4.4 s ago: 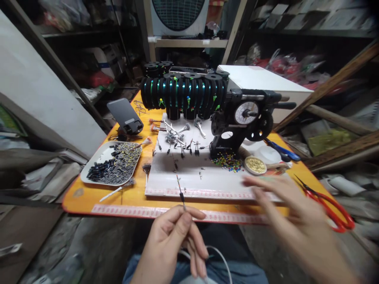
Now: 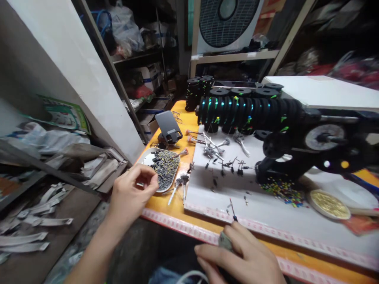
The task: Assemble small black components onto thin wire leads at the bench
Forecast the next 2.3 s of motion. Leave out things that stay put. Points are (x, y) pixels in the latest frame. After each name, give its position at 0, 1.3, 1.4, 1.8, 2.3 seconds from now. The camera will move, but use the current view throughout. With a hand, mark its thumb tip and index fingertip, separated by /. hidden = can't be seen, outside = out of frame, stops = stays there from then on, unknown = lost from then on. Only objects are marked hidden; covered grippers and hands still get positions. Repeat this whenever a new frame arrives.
thin wire lead with black sleeve: (235, 217) (229, 223) (227, 220) (223, 217) (219, 216)
small metal connector piece: hidden hidden (228, 254) (225, 259) (222, 260)
left hand: (155, 176)/(156, 178) (222, 262)/(220, 258) (222, 266)/(223, 261) (225, 263)/(215, 260) (220, 261)/(212, 258)
right hand: (206, 250)/(197, 252) (242, 261)/(239, 264) (242, 263)/(237, 266) (236, 258)/(229, 262) (236, 259)/(226, 261)

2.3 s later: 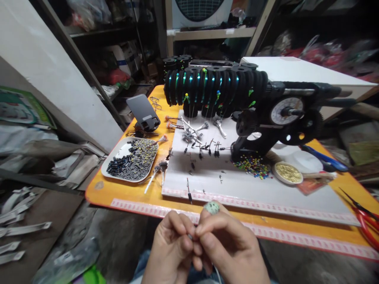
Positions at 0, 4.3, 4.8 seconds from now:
thin wire lead with black sleeve: (190, 196) (183, 180) (183, 180)
small metal connector piece: (191, 237) (208, 244) (208, 247)
right hand: (201, 234)/(194, 237) (213, 241)/(206, 238) (217, 242)/(213, 246)

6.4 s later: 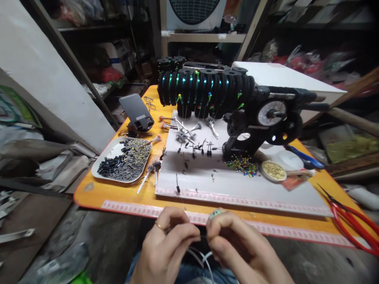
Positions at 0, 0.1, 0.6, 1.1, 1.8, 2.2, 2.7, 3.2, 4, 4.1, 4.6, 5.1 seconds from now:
thin wire lead with black sleeve: (178, 189) (184, 186) (193, 194) (192, 196) (195, 194) (191, 186) (198, 193) (197, 189) (197, 193) (201, 194) (200, 201) (198, 198)
left hand: (189, 232)/(198, 236) (191, 233)/(200, 238) (203, 249)/(193, 230) (205, 259)/(207, 248) (203, 247)/(220, 252) (196, 219)/(187, 209) (204, 249)/(194, 223) (203, 247)/(195, 224) (187, 221)/(173, 207) (187, 219)/(176, 202) (218, 231)/(235, 215) (211, 228)/(231, 222)
right hand: (211, 232)/(209, 240) (207, 230)/(208, 234) (202, 235)/(211, 241) (203, 242)/(214, 244) (199, 228)/(205, 217) (211, 206)/(208, 206) (197, 232)/(215, 224) (206, 223)/(221, 224) (218, 234)/(213, 241) (223, 235)/(219, 244) (237, 226)/(241, 233) (231, 223)/(229, 211)

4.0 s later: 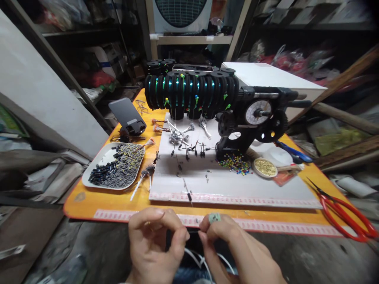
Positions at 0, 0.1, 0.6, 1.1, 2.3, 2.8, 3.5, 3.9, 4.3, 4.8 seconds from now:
thin wire lead with black sleeve: (189, 196) (194, 197) (191, 205) (190, 201) (169, 193) (178, 198) (179, 197) (175, 200) (181, 198) (175, 197)
left hand: (180, 226)/(163, 213) (181, 223)/(167, 208) (210, 234)/(224, 217) (204, 231)/(223, 224) (181, 213)/(186, 219) (191, 220)/(196, 224) (186, 212)/(188, 225) (182, 222)/(192, 222) (184, 211)/(181, 222) (187, 213)/(186, 217)
right hand: (212, 237)/(206, 244) (217, 237)/(213, 247) (230, 227)/(232, 234) (223, 224)/(220, 213) (219, 226)/(214, 240) (209, 228)/(208, 245) (196, 231)/(189, 237) (198, 219)/(195, 229) (192, 214)/(183, 219) (195, 214)/(189, 217)

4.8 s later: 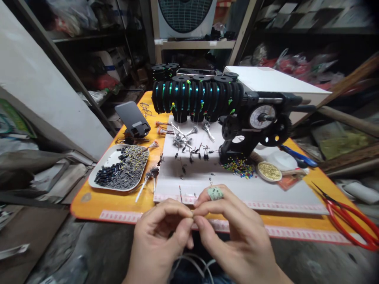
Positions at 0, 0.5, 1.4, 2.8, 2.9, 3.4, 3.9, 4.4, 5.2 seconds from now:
thin wire lead with black sleeve: (181, 200) (179, 202) (183, 202) (175, 196) (171, 197) (176, 187) (172, 184) stops
left hand: (193, 216)/(192, 220) (194, 226)/(200, 222) (191, 224)/(191, 238) (180, 221)/(183, 223) (179, 221)/(184, 220) (171, 205)/(177, 208) (158, 193)/(161, 199) stops
right hand: (201, 217)/(195, 220) (203, 220)/(202, 229) (199, 226)/(194, 234) (196, 220)/(189, 224) (197, 219)/(193, 225) (195, 205)/(192, 213) (178, 197)/(176, 202) (176, 197)/(175, 202) (181, 197)/(180, 204)

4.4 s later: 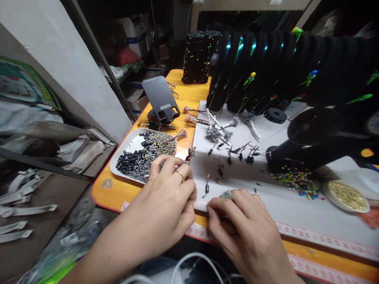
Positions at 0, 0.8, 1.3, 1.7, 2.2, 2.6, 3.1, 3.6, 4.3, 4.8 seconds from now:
thin wire lead with black sleeve: (207, 189) (208, 188) (208, 188) (208, 189) (208, 188) (208, 188) (208, 188) (208, 188) (207, 188) (237, 204)
left hand: (188, 196)/(191, 205) (191, 195)/(194, 206) (190, 197)/(193, 206) (190, 197)/(193, 206) (189, 197)/(192, 206) (188, 194)/(190, 204) (188, 196)/(191, 207) (189, 195)/(191, 206) (188, 194)/(190, 204) (217, 270)/outside
right hand: (213, 205)/(211, 211) (219, 207)/(217, 215) (222, 208)/(219, 217) (226, 210)/(224, 218) (228, 213)/(228, 220) (223, 211)/(223, 219) (227, 214)/(227, 222) (227, 213)/(227, 222) (227, 215)/(229, 224) (256, 238)/(255, 245)

